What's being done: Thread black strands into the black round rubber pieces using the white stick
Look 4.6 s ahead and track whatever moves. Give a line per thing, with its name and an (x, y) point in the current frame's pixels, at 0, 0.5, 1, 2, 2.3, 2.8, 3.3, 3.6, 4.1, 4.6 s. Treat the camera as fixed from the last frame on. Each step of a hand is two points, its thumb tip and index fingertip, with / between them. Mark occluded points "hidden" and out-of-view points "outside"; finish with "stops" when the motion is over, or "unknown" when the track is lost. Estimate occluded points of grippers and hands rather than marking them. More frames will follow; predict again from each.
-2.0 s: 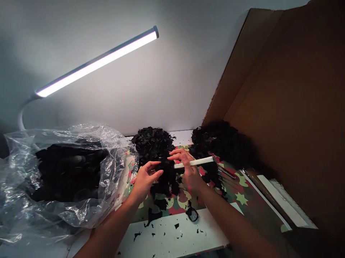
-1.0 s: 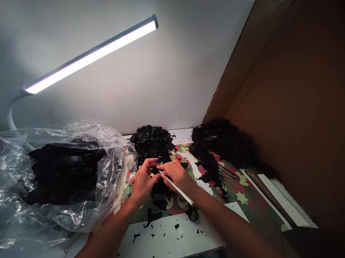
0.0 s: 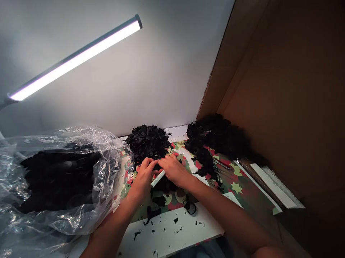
white stick: (160, 176) (164, 179) (160, 186) (170, 173) (166, 195) (161, 189) (161, 184) (161, 181) (161, 177) (163, 179)
left hand: (154, 171)/(162, 161) (155, 167)/(160, 166) (157, 162)/(158, 165) (149, 160)/(155, 161) (150, 160)/(155, 161) (157, 167)/(155, 162) (155, 166)/(157, 157) (156, 167)/(156, 160) (158, 169)/(157, 167) (157, 167)/(157, 167)
right hand: (158, 168)/(161, 170) (159, 169)/(166, 175) (159, 169)/(161, 175) (158, 164)/(158, 164) (162, 172)/(158, 175) (162, 172)/(161, 177) (156, 165)/(161, 168) (154, 167)/(160, 173) (159, 168)/(161, 171) (157, 167)/(163, 175)

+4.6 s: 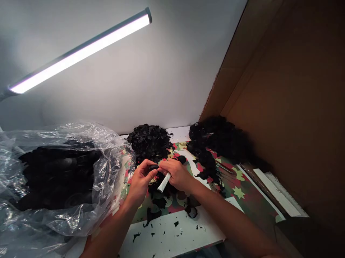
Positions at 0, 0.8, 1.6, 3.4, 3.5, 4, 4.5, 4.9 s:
white stick: (165, 181) (150, 234) (174, 162) (181, 156) (181, 156) (177, 153) (181, 174) (175, 182)
black round rubber piece: (154, 168) (138, 166) (154, 166) (72, 165) (71, 165) (64, 171) stops
black round rubber piece: hidden hidden hidden hidden hidden (163, 164) (156, 166) (155, 169)
left hand: (159, 168)/(159, 168) (141, 159)/(143, 164) (152, 164)/(153, 155) (77, 161)/(77, 153) (90, 159)/(87, 148) (166, 166)/(165, 160) (162, 168)/(158, 164) (162, 170)/(159, 166)
right hand: (159, 168)/(165, 176) (147, 195)/(154, 201) (157, 166)/(158, 172) (185, 165)/(180, 158) (184, 164)/(180, 157) (170, 157)/(167, 160) (164, 168)/(166, 170) (164, 165)/(159, 164)

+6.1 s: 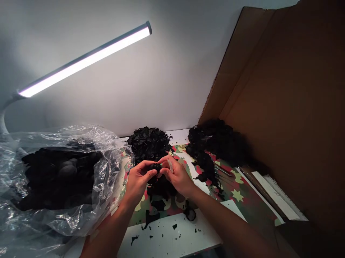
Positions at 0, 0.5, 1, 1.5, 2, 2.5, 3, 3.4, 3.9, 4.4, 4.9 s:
white stick: (171, 166) (163, 175) (157, 198) (164, 166) (173, 172) (167, 167) (170, 161) (190, 170) (183, 175) (183, 172) (185, 159)
black round rubber piece: (155, 167) (155, 170) (156, 172) (147, 166) (150, 169) (153, 167) (155, 165) (155, 165) (154, 167) (154, 167) (156, 170)
left hand: (158, 169)/(158, 165) (159, 175)/(159, 170) (162, 170)/(158, 176) (149, 165)/(147, 167) (154, 167)/(152, 170) (154, 167)/(152, 166) (156, 168)/(157, 160) (154, 168)/(152, 162) (155, 170)/(153, 164) (156, 170)/(153, 166) (155, 172)/(155, 165)
right hand: (159, 167)/(160, 165) (162, 171)/(165, 176) (159, 175)/(162, 183) (164, 160)/(160, 160) (168, 166)/(168, 170) (156, 168)/(161, 176) (158, 164)/(158, 171) (172, 158)/(163, 161) (160, 169)/(161, 173) (160, 168)/(157, 170) (171, 155)/(174, 162)

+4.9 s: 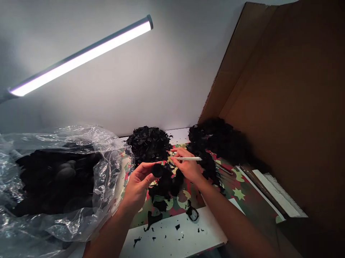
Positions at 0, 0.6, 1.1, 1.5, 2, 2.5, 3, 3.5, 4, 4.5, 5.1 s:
white stick: (186, 158) (191, 175) (184, 181) (184, 182) (175, 184) (190, 163) (160, 187) (163, 189) (163, 200) (162, 184) (175, 166)
black round rubber piece: (157, 171) (156, 168) (152, 166) (152, 166) (155, 168) (154, 167) (156, 167) (154, 171) (153, 176) (153, 170) (156, 170)
left hand: (157, 173)/(157, 165) (153, 169)/(154, 164) (153, 168)/(150, 163) (152, 168)/(151, 162) (155, 169)/(154, 166) (153, 169)/(154, 163) (156, 172)/(154, 160) (148, 172)/(155, 166) (157, 180)/(158, 184) (154, 172)/(154, 165) (158, 173)/(155, 165)
right hand: (172, 155)/(175, 162) (170, 162)/(166, 164) (163, 174)/(164, 175) (163, 176)/(164, 177) (162, 166)/(157, 166) (175, 159)/(175, 163) (154, 176)/(156, 174) (158, 174)/(160, 170) (158, 178)/(164, 186) (160, 171)/(161, 175) (162, 166)/(163, 176)

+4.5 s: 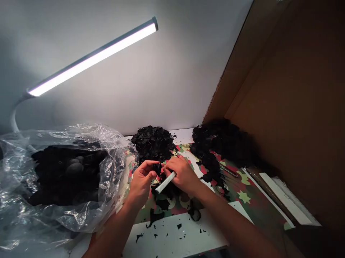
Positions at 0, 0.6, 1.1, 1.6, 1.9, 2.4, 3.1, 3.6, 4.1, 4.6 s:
white stick: (166, 182) (179, 165) (166, 193) (168, 186) (168, 198) (178, 182) (161, 126) (172, 153) (176, 156) (183, 169)
left hand: (158, 170)/(158, 163) (162, 171)/(159, 164) (156, 171)/(156, 169) (155, 171)/(158, 169) (156, 173)/(159, 172) (156, 174)/(158, 170) (158, 168)/(159, 164) (161, 170)/(165, 172) (162, 170)/(163, 165) (163, 174)/(161, 162)
right hand: (164, 169)/(164, 174) (166, 164)/(167, 174) (160, 178)/(157, 170) (164, 171)/(159, 169) (169, 172)/(160, 175) (166, 170)/(167, 173) (157, 134)/(157, 135) (170, 157)/(172, 158) (170, 156)/(166, 161) (162, 167)/(161, 168)

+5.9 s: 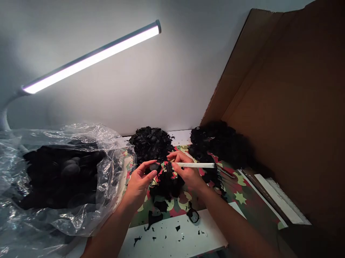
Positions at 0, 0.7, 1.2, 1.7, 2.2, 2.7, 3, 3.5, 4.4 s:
white stick: (194, 165) (159, 187) (155, 205) (162, 192) (170, 185) (158, 193) (173, 159) (175, 159) hidden
black round rubber piece: (155, 167) (158, 174) (155, 175) (154, 168) (155, 172) (154, 174) (156, 174) (157, 172) (156, 167)
left hand: (158, 171)/(156, 162) (160, 180)/(165, 172) (159, 172)/(158, 176) (150, 166)/(151, 159) (158, 174)/(157, 166) (158, 176)/(158, 169) (159, 176)/(158, 170) (156, 172)/(155, 167) (158, 174)/(154, 164)
right hand: (173, 163)/(177, 168) (160, 175)/(163, 177) (159, 178)/(163, 185) (162, 173)/(167, 184) (164, 169)/(159, 168) (161, 173)/(157, 174) (171, 161)/(171, 165) (160, 171)/(162, 177) (165, 171)/(159, 171)

